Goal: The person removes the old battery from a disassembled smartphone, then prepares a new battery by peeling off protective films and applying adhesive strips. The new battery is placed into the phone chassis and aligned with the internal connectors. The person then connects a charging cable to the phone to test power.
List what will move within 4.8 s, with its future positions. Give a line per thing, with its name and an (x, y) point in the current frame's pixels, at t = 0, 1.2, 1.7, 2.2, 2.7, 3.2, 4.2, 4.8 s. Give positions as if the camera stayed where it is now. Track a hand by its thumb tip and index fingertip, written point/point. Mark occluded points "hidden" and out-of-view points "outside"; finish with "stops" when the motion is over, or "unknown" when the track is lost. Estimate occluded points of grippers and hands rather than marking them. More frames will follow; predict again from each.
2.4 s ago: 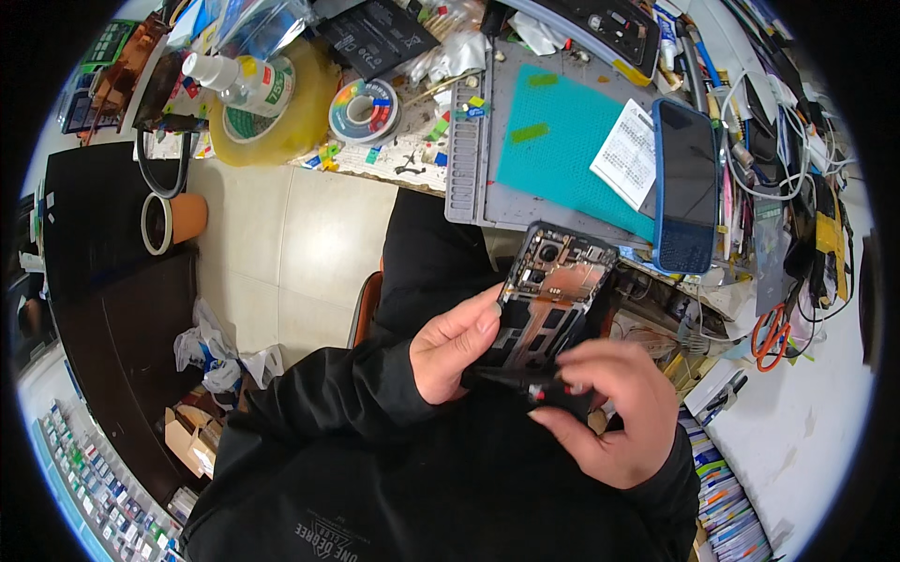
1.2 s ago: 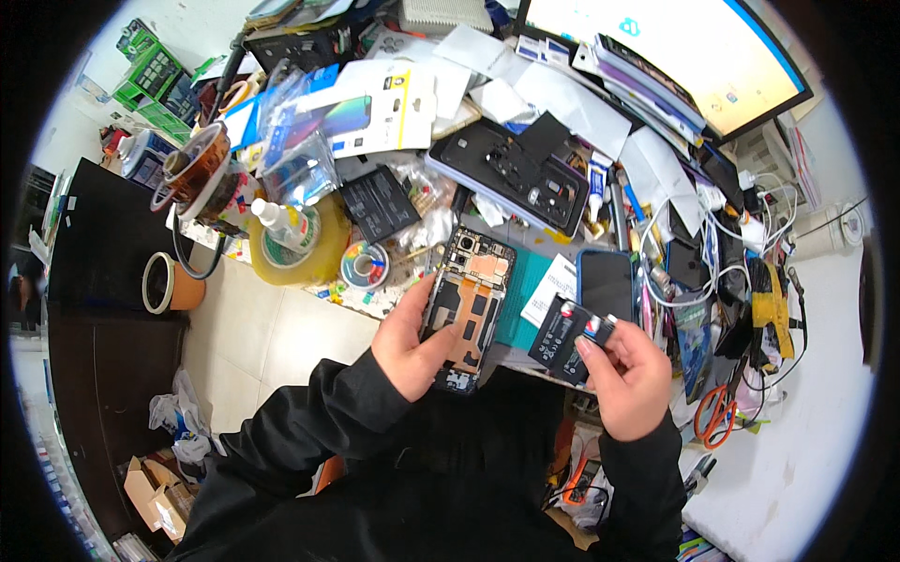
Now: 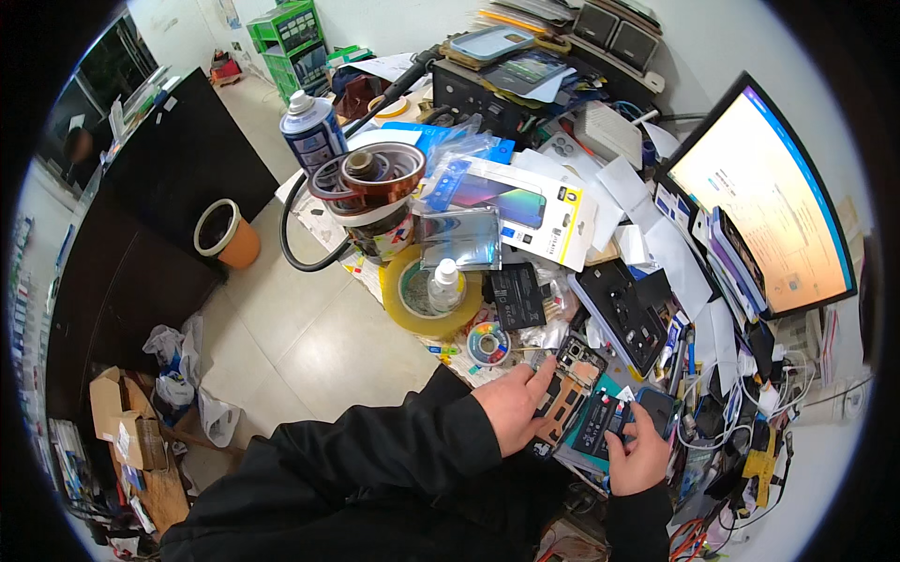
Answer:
clear bag of adhesive sheets: (460, 239) (509, 399) (529, 414) (519, 413) (525, 416) (516, 413) (433, 157) (432, 188)
blue adhesive sheet with white strips: hidden hidden hidden hidden hidden hidden (558, 492) (595, 486)
left hand: (542, 419)/(548, 356) (512, 377)/(554, 366) (554, 407)/(561, 390) (532, 391)/(542, 383) (542, 420)/(551, 411) (533, 406)/(536, 404) (451, 147)/(456, 130) (570, 534)/(596, 464)
right hand: (611, 438)/(635, 404) (565, 451)/(557, 426) (608, 482)/(626, 452) (552, 465)/(552, 449) (572, 457)/(561, 450) (562, 464)/(555, 447) (564, 499)/(561, 483) (585, 511)/(601, 488)

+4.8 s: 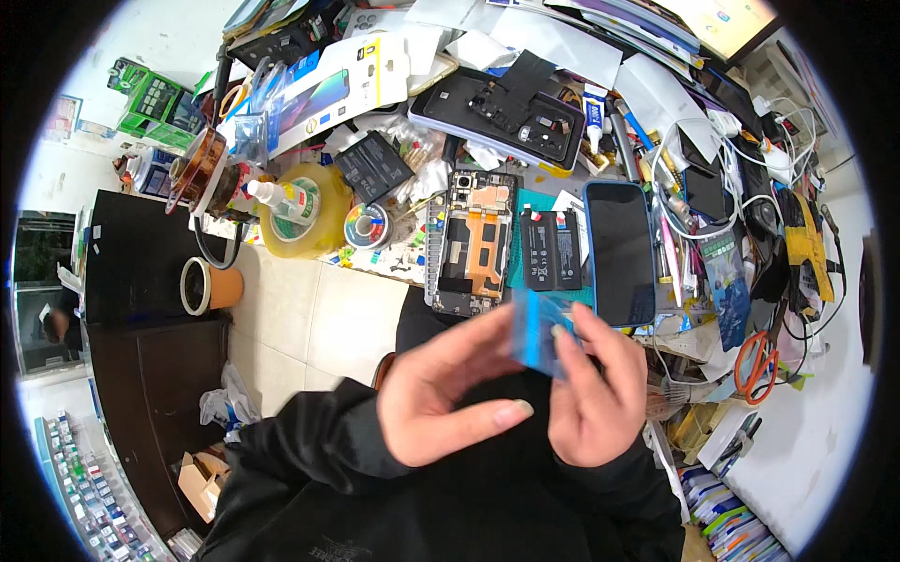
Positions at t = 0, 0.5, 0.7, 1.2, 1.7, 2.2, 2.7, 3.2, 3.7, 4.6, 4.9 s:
blue adhesive sheet with white strips: (546, 332) (499, 368) (496, 377) (492, 388) (507, 376) (523, 368) (533, 357) (517, 353) (508, 385) (535, 373) (512, 333)
clear protective film: hidden hidden hidden hidden hidden hidden hidden (666, 337) (694, 307) hidden hidden
left hand: (520, 412)/(526, 302) (499, 375)/(516, 351) (501, 386)/(517, 360) (498, 404)/(516, 367) (489, 384)/(470, 297) (497, 397)/(510, 356) (484, 379)/(494, 365) (457, 369)/(468, 354) (444, 377)/(462, 367) (472, 376)/(484, 365) (454, 367)/(458, 346)
right hand: (566, 370)/(560, 332) (537, 390)/(559, 319) (545, 376)/(557, 316) (552, 378)/(554, 337) (550, 391)/(562, 344) (541, 389)/(556, 346) (546, 381)/(561, 344) (696, 346)/(705, 322) (737, 313)/(743, 299) (562, 418)/(553, 356) (562, 389)/(550, 328)

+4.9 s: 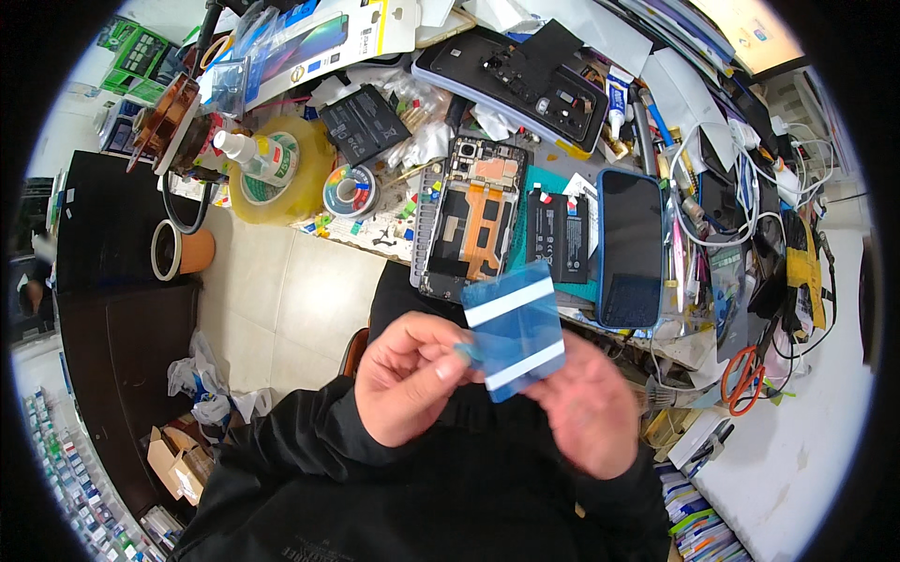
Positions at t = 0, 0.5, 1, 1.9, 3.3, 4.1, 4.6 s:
black phone battery: (557, 236) (557, 236) (561, 227) (607, 310) (571, 375) (552, 361) (549, 357)
blue adhesive sheet with white strips: (513, 330) (602, 343) (694, 344) (682, 360) (594, 369) (559, 361) (563, 357)
left hand: (446, 366)/(452, 342) (544, 411)/(560, 381) (566, 290)/(583, 238) (538, 330)/(581, 304) (560, 389)/(562, 371) (465, 226)/(556, 275) (463, 231)/(557, 274)
right hand: (564, 397)/(551, 324) (594, 380)/(585, 338) (697, 369)/(677, 298) (676, 389)/(671, 330) (632, 396)/(646, 341) (599, 363)/(608, 344) (603, 359)/(615, 343)

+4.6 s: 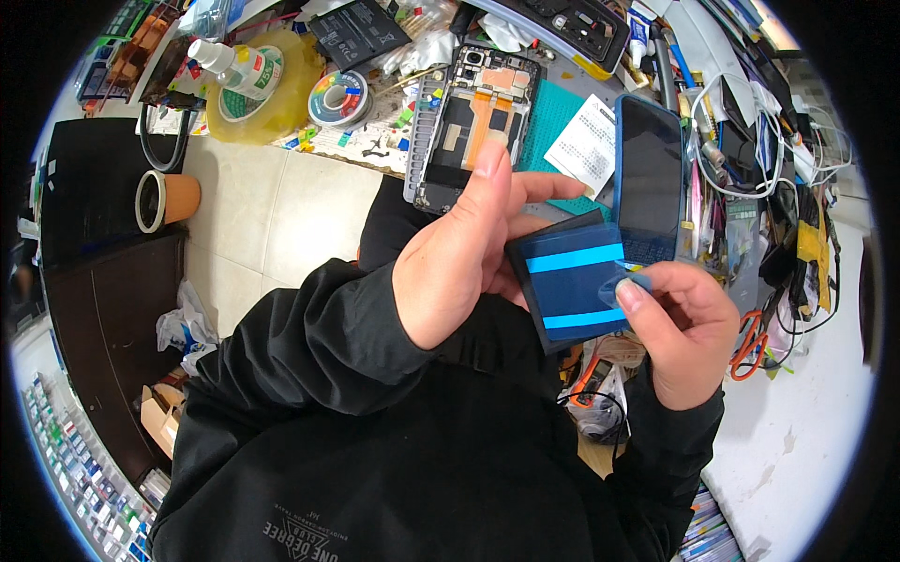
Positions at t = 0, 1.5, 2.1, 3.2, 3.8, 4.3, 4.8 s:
black phone battery: (567, 282) (555, 292) (553, 286) (560, 242) (603, 262) (600, 265) (594, 274)
blue adhesive sheet with white strips: (578, 287) (599, 293) (608, 294) (636, 246) (679, 259) (679, 274) (687, 287)
left hand: (473, 124)/(572, 195) (576, 300)/(580, 283) (559, 299)/(573, 285) (551, 229)/(563, 215) (594, 300)/(649, 273) (605, 302)/(645, 276) (602, 310)/(636, 286)
right hand: (624, 293)/(636, 276) (643, 315)/(653, 294) (658, 317)/(671, 295) (648, 330)/(652, 317) (654, 305)/(662, 289) (653, 300)/(660, 285) (655, 305)/(664, 293)

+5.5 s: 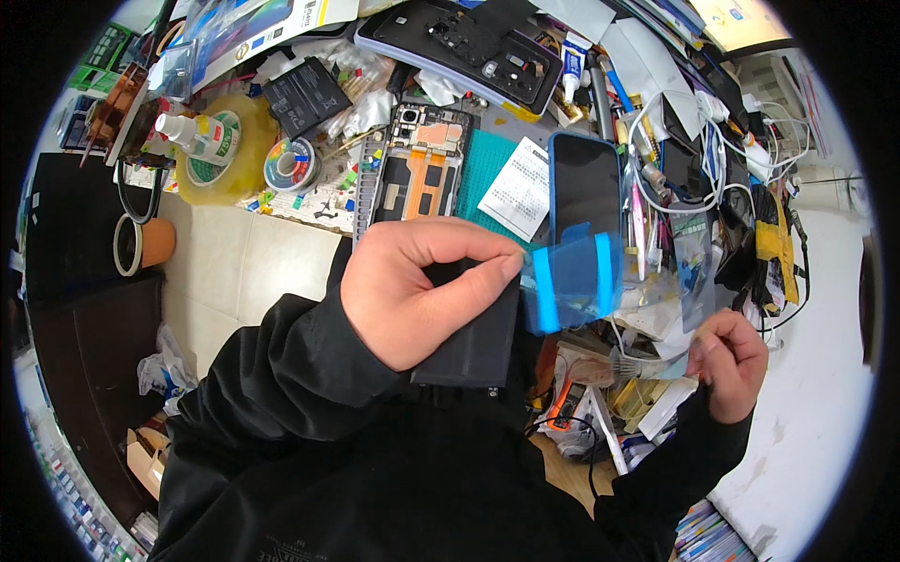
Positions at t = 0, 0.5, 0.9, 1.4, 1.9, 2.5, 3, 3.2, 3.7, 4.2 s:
black phone battery: (468, 326) (467, 347) (443, 353) (446, 370) (439, 381) (450, 347) (439, 355) (464, 344) (475, 330) (479, 331)
blue adhesive sheet with white strips: (574, 282) (561, 293) (570, 289) (458, 375) (487, 340) (531, 305) (562, 384) (503, 373) (481, 348) (484, 336)
left hand: (507, 270)/(510, 261) (507, 304)/(518, 293) (474, 255)/(506, 294) (409, 184)/(518, 285) (480, 323)/(503, 312) (472, 322)/(489, 276) (441, 349)/(454, 315) (451, 318)/(474, 312) (389, 247)/(479, 293) (392, 241)/(486, 290)
right hand: (703, 339)/(700, 341) (667, 335)/(676, 267) (644, 291)/(633, 269) (511, 372)/(495, 372) (554, 349)/(528, 357) (568, 326)/(577, 301) (586, 384)/(589, 354) (537, 382)/(544, 357) (511, 367)/(521, 340) (514, 358)/(528, 333)

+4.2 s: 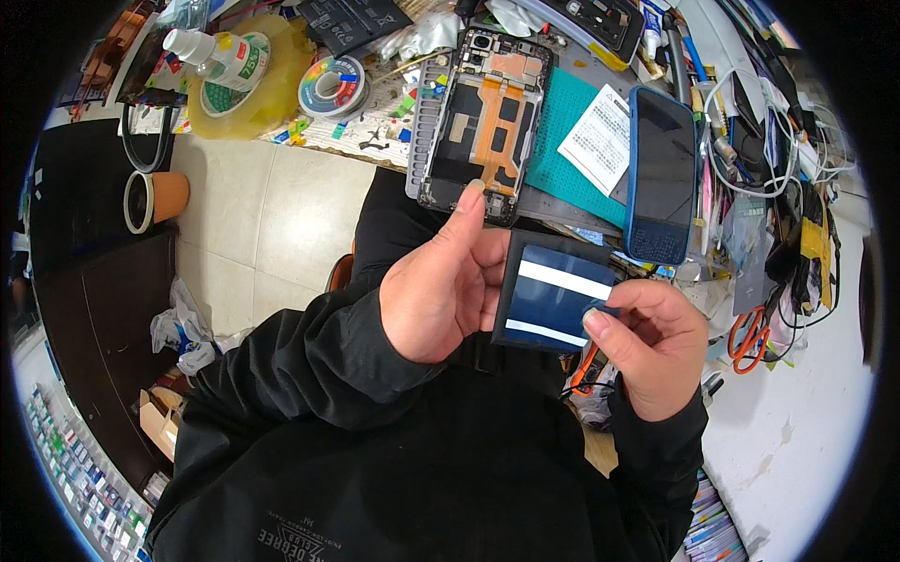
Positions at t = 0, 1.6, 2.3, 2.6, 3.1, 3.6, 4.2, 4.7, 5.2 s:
black phone battery: (554, 292) (557, 291) (557, 278) (550, 269) (549, 265) (549, 272) (544, 286) (541, 258) (544, 282)
blue adhesive sheet with white strips: (557, 298) (560, 298) (564, 288) (557, 277) (553, 272) (553, 278) (549, 291) (544, 265) (549, 289)
left hand: (461, 179)/(559, 246) (500, 211)/(545, 243) (523, 230)/(556, 232) (521, 228)/(552, 236) (535, 259)/(555, 222) (543, 294)/(558, 230) (536, 300)/(560, 242) (534, 283)/(540, 220) (544, 302)/(566, 227)
right hand: (589, 325)/(604, 298) (596, 323)/(612, 288) (584, 323)/(617, 258) (586, 314)/(621, 246) (601, 304)/(628, 248) (603, 301)/(625, 253) (605, 299)/(601, 263) (622, 327)/(621, 268) (619, 313)/(603, 261)

